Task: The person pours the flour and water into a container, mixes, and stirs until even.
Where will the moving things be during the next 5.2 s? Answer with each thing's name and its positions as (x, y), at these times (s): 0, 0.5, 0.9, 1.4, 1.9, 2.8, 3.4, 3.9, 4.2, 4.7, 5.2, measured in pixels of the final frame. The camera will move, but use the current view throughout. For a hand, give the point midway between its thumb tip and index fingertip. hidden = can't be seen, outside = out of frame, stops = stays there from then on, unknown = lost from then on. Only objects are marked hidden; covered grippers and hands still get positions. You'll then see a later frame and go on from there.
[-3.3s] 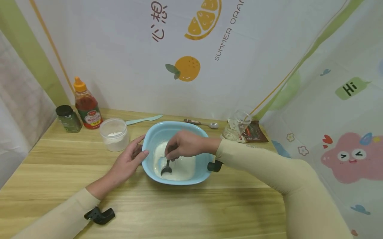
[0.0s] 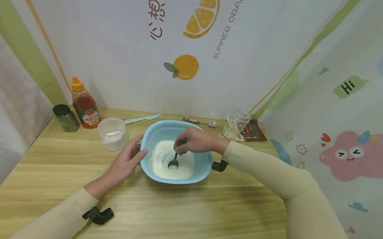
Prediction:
small dark spoon: (175, 160) (184, 151) (173, 152) (185, 163) (182, 142) (179, 145) (170, 148) (159, 161) (160, 146) (169, 139) (192, 146)
right hand: (175, 151) (183, 145) (175, 145) (184, 155) (180, 138) (179, 141) (169, 146) (157, 156) (158, 141) (169, 137) (191, 144)

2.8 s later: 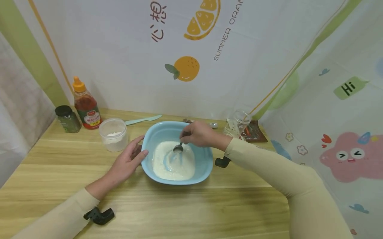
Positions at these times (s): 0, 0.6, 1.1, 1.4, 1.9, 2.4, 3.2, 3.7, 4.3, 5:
small dark spoon: (180, 146) (171, 149) (159, 162) (161, 147) (170, 140) (193, 147) (168, 168) (165, 154) (171, 146) (178, 150)
right hand: (180, 142) (170, 146) (158, 157) (159, 142) (169, 138) (192, 145) (168, 163) (166, 150) (171, 144) (176, 148)

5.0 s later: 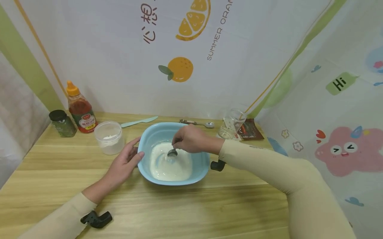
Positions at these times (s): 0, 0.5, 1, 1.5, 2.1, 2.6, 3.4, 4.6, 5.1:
small dark spoon: (174, 151) (166, 149) (179, 159) (178, 145) (171, 157) (178, 163) (174, 166) (164, 161) (178, 143)
right hand: (172, 149) (167, 145) (177, 153) (179, 141) (173, 151) (178, 156) (174, 159) (165, 155) (179, 141)

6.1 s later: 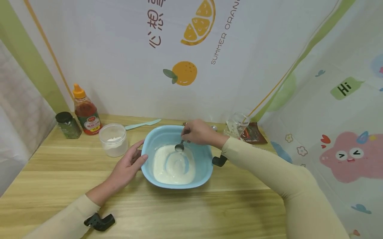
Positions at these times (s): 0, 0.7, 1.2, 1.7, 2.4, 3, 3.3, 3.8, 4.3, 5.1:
small dark spoon: (181, 145) (173, 168) (187, 160) (166, 155) (179, 169) (171, 159) (178, 162) (174, 157) (173, 153) (165, 152)
right hand: (181, 138) (175, 162) (186, 153) (170, 150) (179, 161) (173, 152) (176, 154) (173, 148) (171, 146) (166, 144)

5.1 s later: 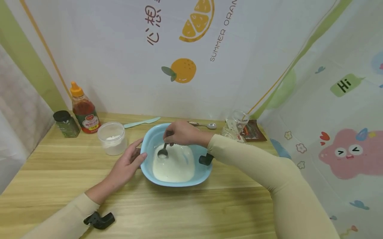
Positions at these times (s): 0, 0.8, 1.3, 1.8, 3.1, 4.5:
small dark spoon: (164, 150) (174, 149) (173, 151) (173, 146) (165, 154) (178, 147)
right hand: (165, 142) (172, 143) (170, 144) (172, 139) (168, 147) (177, 143)

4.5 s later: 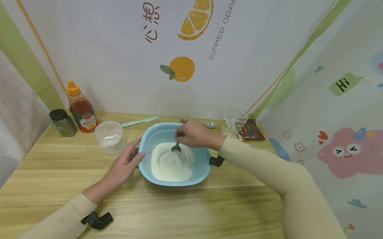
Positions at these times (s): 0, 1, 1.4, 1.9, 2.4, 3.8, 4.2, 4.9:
small dark spoon: (177, 146) (170, 141) (189, 150) (166, 168) (168, 141) (182, 154) (169, 152) (176, 147)
right hand: (175, 142) (171, 137) (187, 142) (167, 160) (169, 138) (179, 149) (172, 147) (178, 142)

